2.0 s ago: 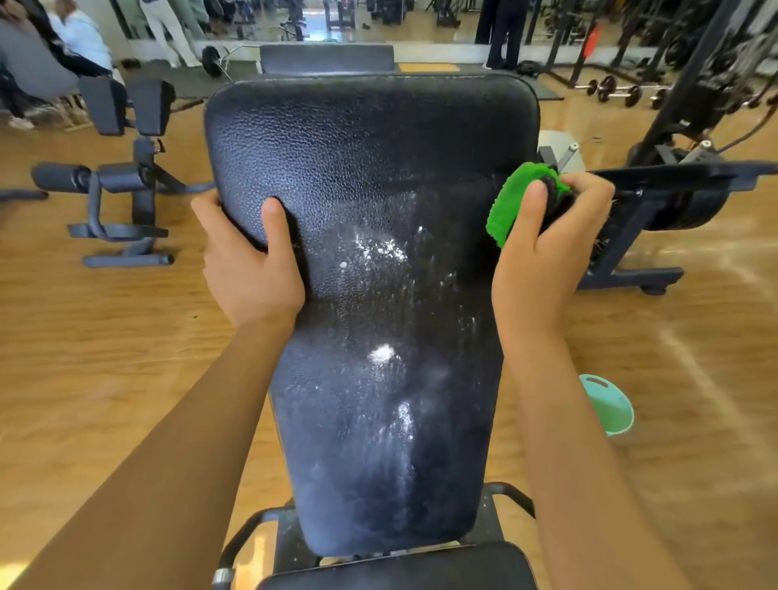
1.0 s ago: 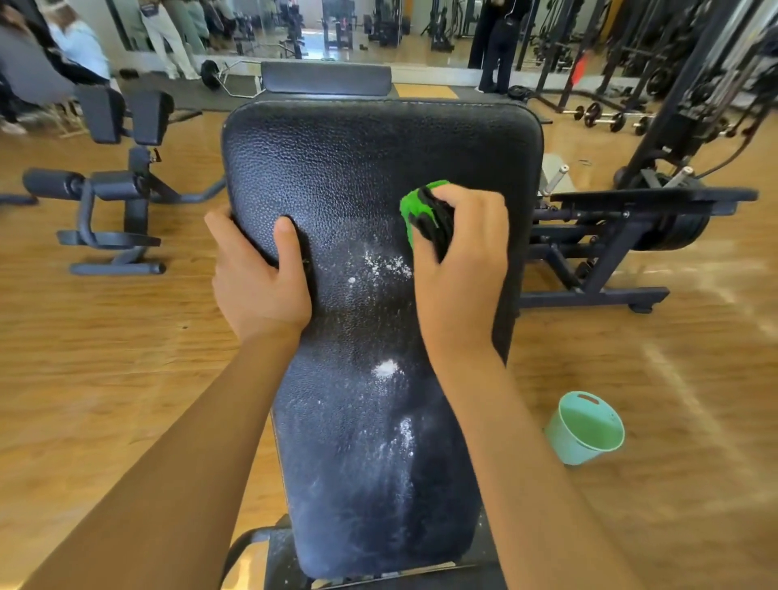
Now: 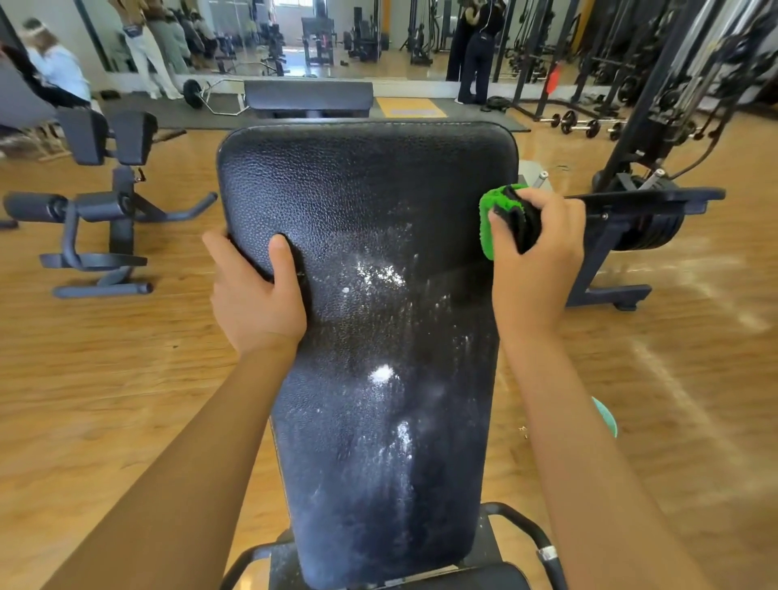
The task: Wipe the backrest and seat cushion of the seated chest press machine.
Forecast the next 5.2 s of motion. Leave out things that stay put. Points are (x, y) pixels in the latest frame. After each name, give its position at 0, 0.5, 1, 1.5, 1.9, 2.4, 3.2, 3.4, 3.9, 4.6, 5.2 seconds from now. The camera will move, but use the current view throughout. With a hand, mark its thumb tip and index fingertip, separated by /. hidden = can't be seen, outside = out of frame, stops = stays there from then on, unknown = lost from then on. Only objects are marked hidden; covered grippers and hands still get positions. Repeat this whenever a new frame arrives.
green and black cleaning cloth: (507, 219) (463, 223) (444, 235) (393, 254) (358, 258) (362, 218) (272, 283) (272, 255) (252, 266) (264, 332) (321, 251)
left hand: (266, 235)/(233, 234) (263, 324)/(269, 320) (262, 330)/(267, 329) (265, 331)/(267, 326) (266, 328)/(267, 326) (268, 329)/(270, 327) (267, 329)/(270, 323) (267, 328)/(269, 321) (264, 329)/(273, 319) (257, 333)/(280, 324) (253, 338)/(275, 321)
right hand: (498, 212)/(519, 199) (473, 191)/(480, 196) (449, 209)/(455, 224) (400, 225)/(409, 235) (355, 241)/(368, 246) (357, 189)/(372, 194) (261, 263)/(277, 261) (256, 227)/(275, 227) (238, 243)/(256, 234) (257, 322)/(267, 310) (316, 243)/(328, 225)

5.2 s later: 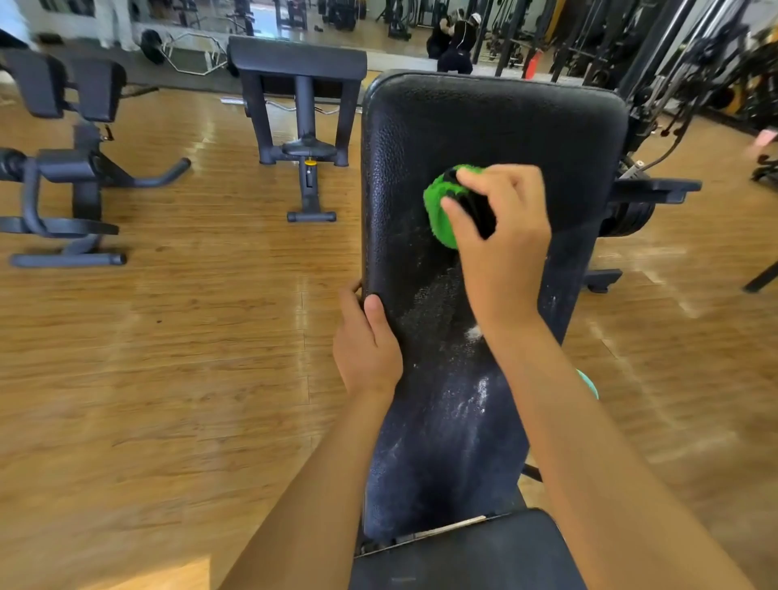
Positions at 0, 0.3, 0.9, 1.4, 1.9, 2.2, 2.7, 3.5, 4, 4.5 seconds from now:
green and black cleaning cloth: (455, 207) (406, 299) (445, 275) (507, 208) (515, 248) (432, 288) (591, 231) (558, 228) (530, 248) (488, 263)
left hand: (366, 293)/(365, 281) (365, 295)/(364, 287) (366, 299)/(364, 292) (367, 300)/(361, 302) (370, 300)/(364, 305) stops
right hand: (453, 199)/(465, 181) (402, 304)/(409, 282) (443, 282)/(452, 264) (500, 208)/(512, 189) (509, 243)/(519, 223) (425, 288)/(435, 270) (593, 219)/(610, 206) (541, 226)/(579, 200) (510, 258)/(562, 222) (466, 273)/(495, 244)

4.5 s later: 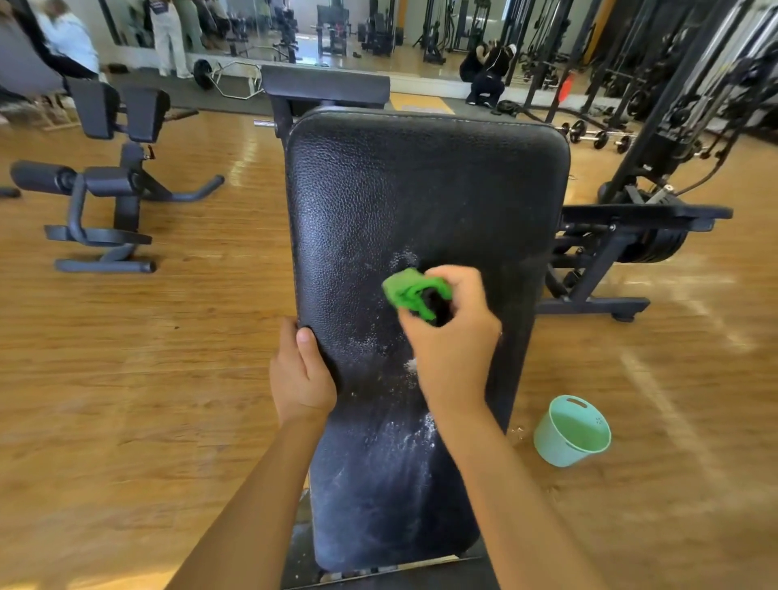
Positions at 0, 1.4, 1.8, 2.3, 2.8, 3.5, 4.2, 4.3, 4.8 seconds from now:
green and black cleaning cloth: (418, 294) (457, 238) (398, 281) (375, 278) (357, 271) (504, 204) (445, 314) (456, 308) (471, 312)
right hand: (397, 303)/(424, 276) (434, 248)/(490, 206) (382, 292)/(420, 241) (362, 286)/(399, 233) (345, 280)/(377, 227) (485, 209)/(540, 169) (419, 328)/(473, 279) (430, 320)/(486, 288) (455, 328)/(479, 292)

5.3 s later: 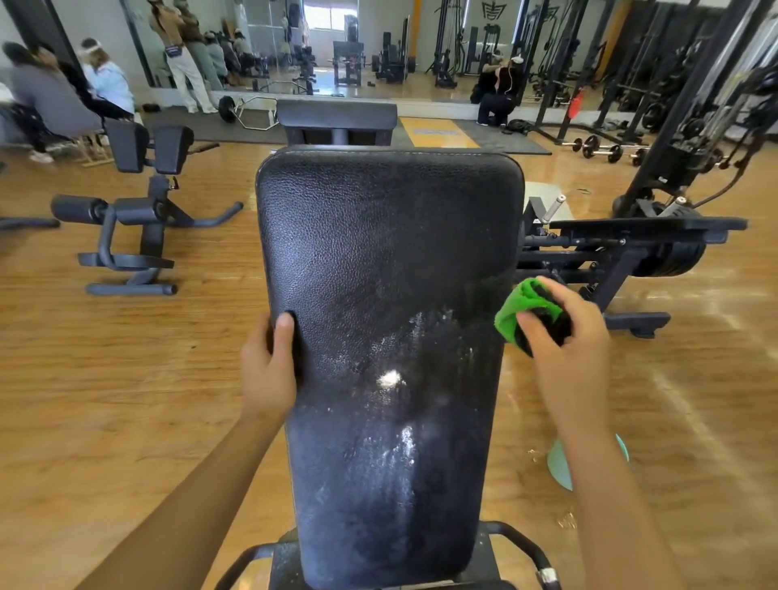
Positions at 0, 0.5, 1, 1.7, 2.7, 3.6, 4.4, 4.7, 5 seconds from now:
green and black cleaning cloth: (530, 313) (468, 299) (525, 266) (527, 284) (464, 361) (446, 391) (416, 378) (418, 322) (386, 392)
left hand: (283, 315)/(296, 327) (267, 292)/(289, 314) (264, 294)/(287, 309) (266, 296)/(285, 319) (270, 298)/(289, 314) stops
right hand: (520, 312)/(534, 274) (457, 307)/(475, 288) (524, 267)/(537, 244) (525, 284)/(533, 259) (457, 373)/(469, 348) (439, 401)/(445, 372) (413, 388)/(414, 360) (415, 338)/(424, 308) (379, 412)/(385, 383)

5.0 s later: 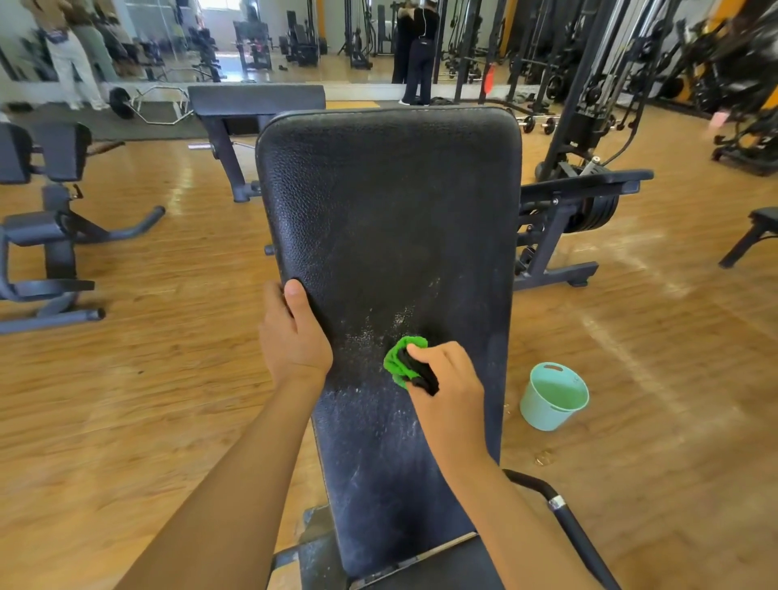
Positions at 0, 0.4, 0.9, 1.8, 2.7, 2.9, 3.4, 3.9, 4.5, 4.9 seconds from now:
green and black cleaning cloth: (410, 364) (452, 355) (361, 352) (401, 313) (350, 361) (375, 328) (379, 309) (351, 351) (295, 375) (386, 337)
left hand: (284, 285)/(301, 302) (285, 287)/(301, 302) (286, 287)/(302, 294) (296, 282)/(305, 293) (323, 204)/(281, 143) (321, 202)/(279, 144) (317, 202)/(276, 142) (315, 206)/(282, 144) stops
right hand: (406, 384)/(409, 354) (440, 358)/(444, 333) (358, 365)/(361, 335) (401, 318)/(407, 290) (346, 375)/(357, 341) (365, 336)/(380, 306) (378, 320)/(387, 289) (356, 362)/(356, 330) (303, 393)/(299, 356) (388, 349)/(395, 316)

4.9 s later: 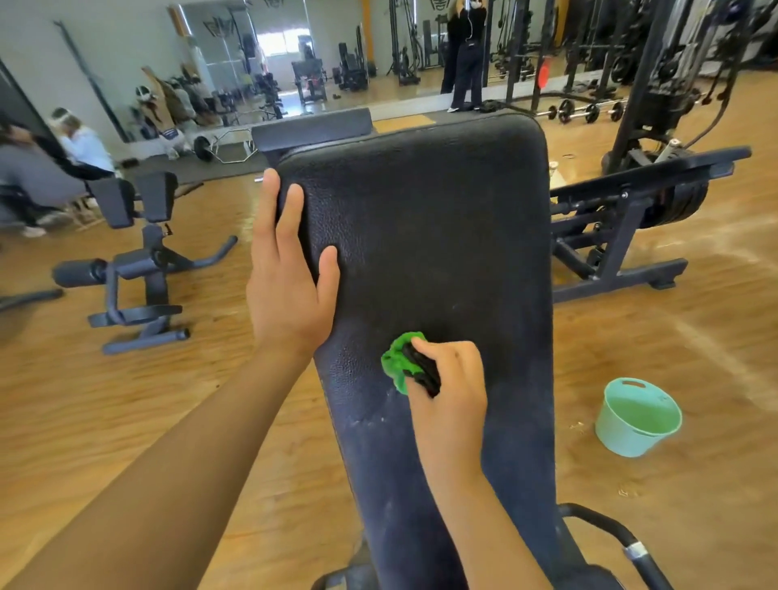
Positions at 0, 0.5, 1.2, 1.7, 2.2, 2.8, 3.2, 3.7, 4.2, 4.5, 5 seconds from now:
green and black cleaning cloth: (408, 364) (422, 387) (520, 297) (407, 316) (570, 283) (501, 342) (440, 374) (411, 405) (444, 362) (446, 386) (444, 398)
left hand: (326, 241)/(290, 184) (324, 241)/(288, 184) (323, 243)/(285, 193) (323, 246)/(286, 194) (322, 247)/(288, 196) (330, 282)/(263, 244) (329, 286)/(269, 250) stops
right hand: (412, 376)/(415, 342) (413, 399)/(425, 372) (513, 289)/(537, 293) (397, 324)/(411, 316) (560, 279)/(584, 289) (486, 344)/(507, 347) (440, 392)/(452, 376) (408, 419)/(420, 414) (439, 379)/(453, 371) (439, 398)/(455, 385) (440, 413)/(453, 399)

